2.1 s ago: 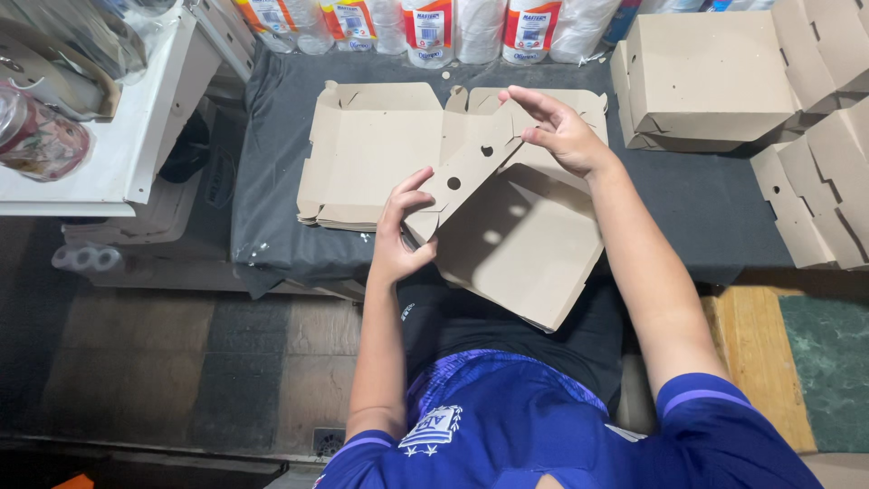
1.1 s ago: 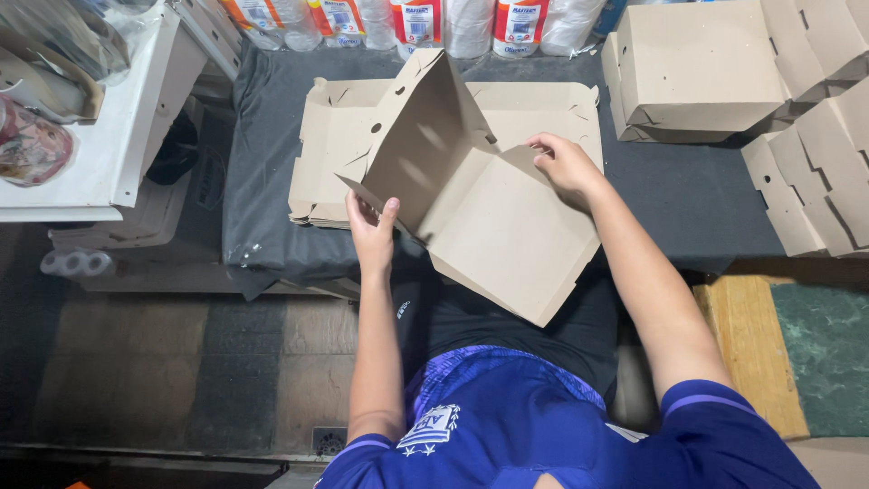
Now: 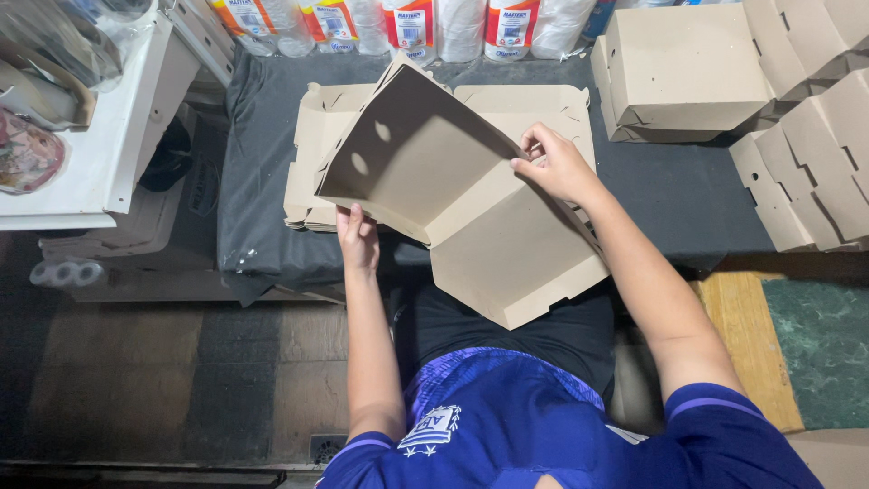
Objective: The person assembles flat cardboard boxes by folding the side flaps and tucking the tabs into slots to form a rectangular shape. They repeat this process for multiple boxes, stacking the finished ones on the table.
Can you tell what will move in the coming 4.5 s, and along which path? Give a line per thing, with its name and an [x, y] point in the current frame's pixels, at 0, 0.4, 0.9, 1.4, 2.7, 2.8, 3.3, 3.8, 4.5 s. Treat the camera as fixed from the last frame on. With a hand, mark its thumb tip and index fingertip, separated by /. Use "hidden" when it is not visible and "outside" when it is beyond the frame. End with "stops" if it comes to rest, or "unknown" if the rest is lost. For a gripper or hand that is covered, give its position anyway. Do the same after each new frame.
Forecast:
brown cardboard box: [468, 194] [468, 193] [468, 191] [473, 189] [482, 193] [479, 190] [469, 171] [486, 160] [496, 165]
left hand: [355, 206]/[341, 191] [357, 200]/[343, 186] [358, 191]/[341, 175] [367, 193]/[343, 167] [393, 188]/[367, 159] [397, 182]/[366, 151] [380, 169]/[349, 150] [427, 189]/[390, 161] [482, 236]/[474, 214]
right hand: [511, 165]/[525, 150] [529, 155]/[522, 138] [528, 155]/[532, 126] [527, 175]/[523, 147] [543, 164]/[544, 133] [543, 165]/[544, 134] [575, 191]/[566, 180] [612, 168]/[591, 140] [589, 161]/[590, 133]

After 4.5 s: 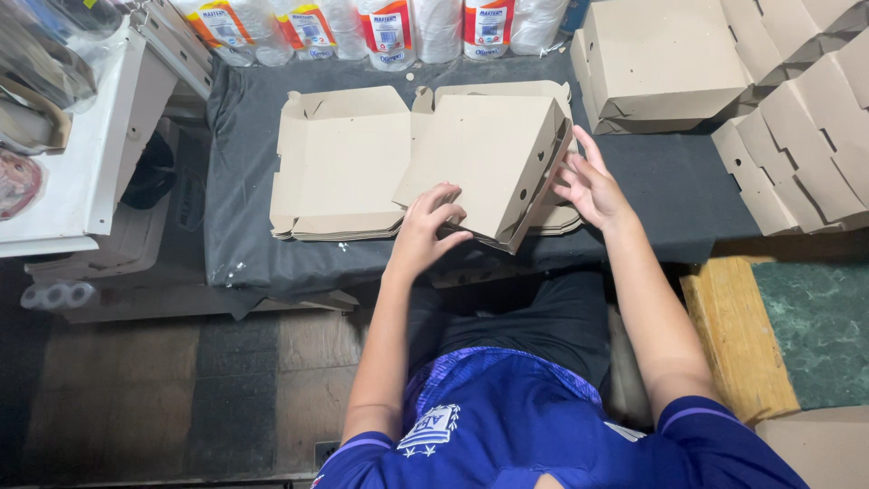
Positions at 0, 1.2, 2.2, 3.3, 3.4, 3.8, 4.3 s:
brown cardboard box: [482, 166] [490, 163] [462, 161] [507, 145] [528, 139] [647, 83] [693, 43]
left hand: [471, 238]/[462, 217] [508, 247]/[504, 220] [497, 230]/[431, 188] [471, 197]/[439, 176] [488, 199]/[461, 179] [562, 210]/[560, 188] [569, 236]/[571, 211]
right hand: [574, 157]/[575, 128] [557, 147]/[579, 116] [486, 197]/[470, 162] [529, 222]/[543, 209] [547, 219]/[561, 205] [631, 153]/[646, 165] [669, 90]/[680, 111]

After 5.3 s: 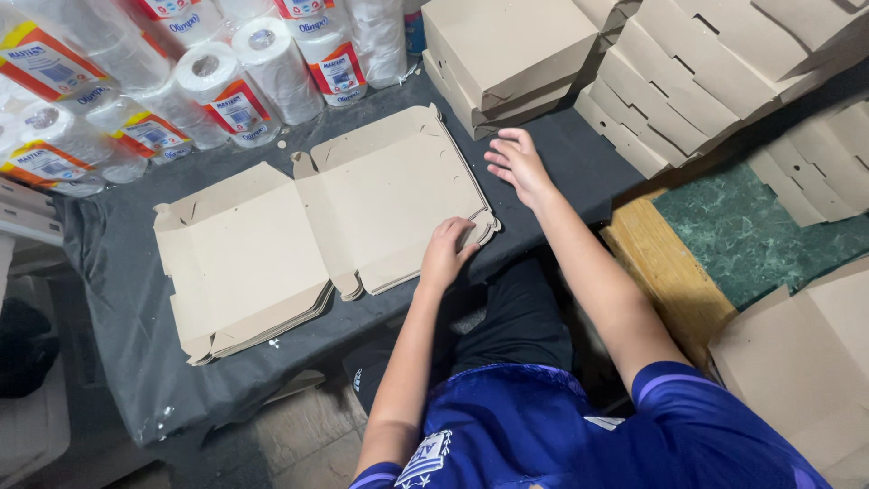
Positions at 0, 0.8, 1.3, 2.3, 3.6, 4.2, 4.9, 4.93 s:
left hand: [478, 247]/[474, 226] [453, 225]/[451, 225] [455, 246]/[447, 225] [445, 236]/[445, 225] [424, 204]/[436, 215] [417, 206]/[422, 224] [438, 236]/[419, 224] [433, 235]/[416, 224]
right hand: [497, 141]/[501, 132] [477, 191]/[472, 184] [482, 205]/[475, 191] [472, 197]/[467, 176] [438, 210]/[450, 200] [431, 221]/[447, 207] [426, 211]/[429, 197] [426, 209]/[429, 195]

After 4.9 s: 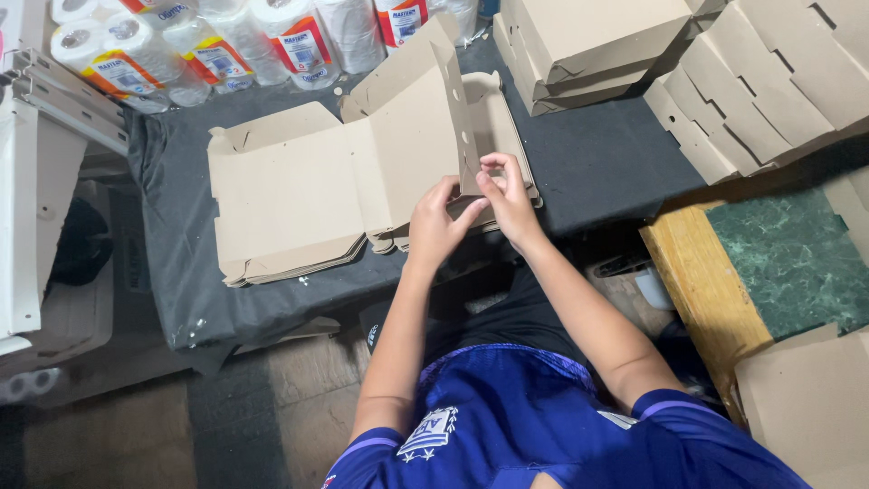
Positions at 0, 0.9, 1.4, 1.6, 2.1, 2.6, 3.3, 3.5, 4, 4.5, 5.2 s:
brown cardboard box: [367, 168] [336, 172] [338, 188] [344, 194] [349, 189] [350, 186] [355, 183] [356, 180] [355, 177] [344, 178] [389, 160]
left hand: [484, 198]/[468, 185] [465, 195]/[449, 176] [419, 256]/[398, 245] [435, 266]/[414, 263] [444, 271]/[425, 273] [424, 262]/[410, 248] [415, 250]/[414, 237] [378, 247]/[379, 232] [356, 276]/[342, 246] [298, 243]/[303, 235] [371, 245]/[375, 238]
right hand: [481, 172]/[484, 160] [483, 172]/[451, 148] [486, 32]/[454, 4] [409, 12]/[386, 1] [381, 54]/[370, 63] [398, 91]/[382, 81] [420, 58]/[420, 41] [440, 61]/[452, 30] [494, 124]/[484, 125] [485, 177]/[485, 157] [572, 142]/[554, 139]

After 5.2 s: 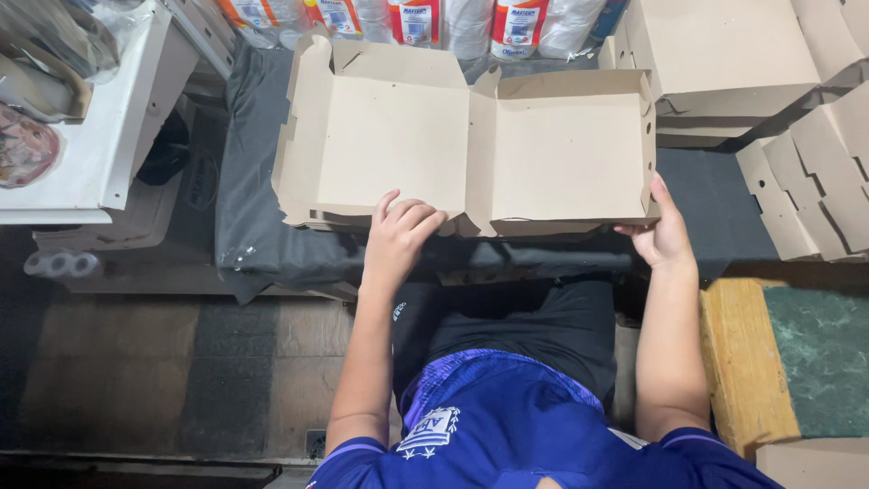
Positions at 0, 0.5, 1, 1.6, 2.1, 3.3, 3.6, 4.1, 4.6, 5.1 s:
brown cardboard box: [475, 147] [453, 155] [472, 164] [474, 175] [485, 173] [508, 146] [512, 136] [525, 132] [554, 154] [547, 174]
left hand: [438, 221]/[443, 215] [461, 197]/[464, 201] [472, 201]/[473, 201] [478, 204]/[499, 189] [513, 227]/[510, 178] [533, 211]/[542, 208] [530, 202]/[536, 202] [560, 239]/[560, 239] [572, 284]/[579, 285] [570, 212]/[584, 190]
right hand: [658, 178]/[637, 170] [609, 208]/[618, 187] [614, 198]/[661, 162] [552, 195]/[551, 162] [556, 201]/[557, 176] [560, 218]/[561, 189] [560, 211]/[567, 188] [582, 184]/[584, 169] [613, 146]/[669, 108] [588, 182]/[626, 131]

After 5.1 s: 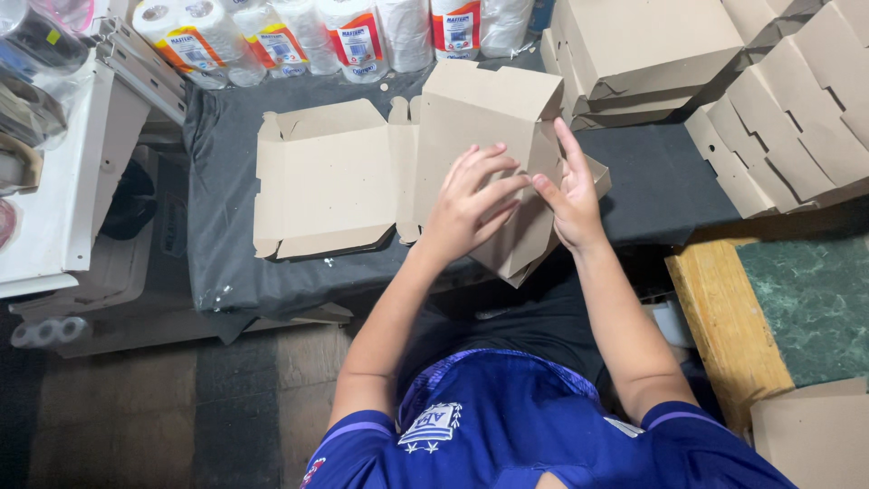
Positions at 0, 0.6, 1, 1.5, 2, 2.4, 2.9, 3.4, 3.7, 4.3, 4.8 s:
brown cardboard box: [496, 170] [491, 198] [482, 205] [472, 202] [469, 202] [469, 204] [485, 183] [527, 195] [528, 201] [487, 163] [409, 183]
left hand: [522, 204]/[530, 180] [494, 193]/[492, 145] [472, 224]/[458, 153] [452, 271]/[447, 189] [448, 286]/[444, 220] [451, 271]/[452, 197] [431, 191]/[417, 131] [457, 191]/[435, 121] [458, 187]/[441, 132] [437, 179]/[396, 114] [490, 192]/[495, 146]
right hand: [537, 172]/[566, 117] [485, 221]/[488, 159] [469, 236]/[466, 180] [466, 235]/[464, 183] [459, 246]/[455, 200] [464, 235]/[463, 193] [544, 213]/[550, 166] [619, 206]/[622, 160] [623, 200]/[624, 157] [580, 177]/[598, 145] [585, 178]/[597, 150]

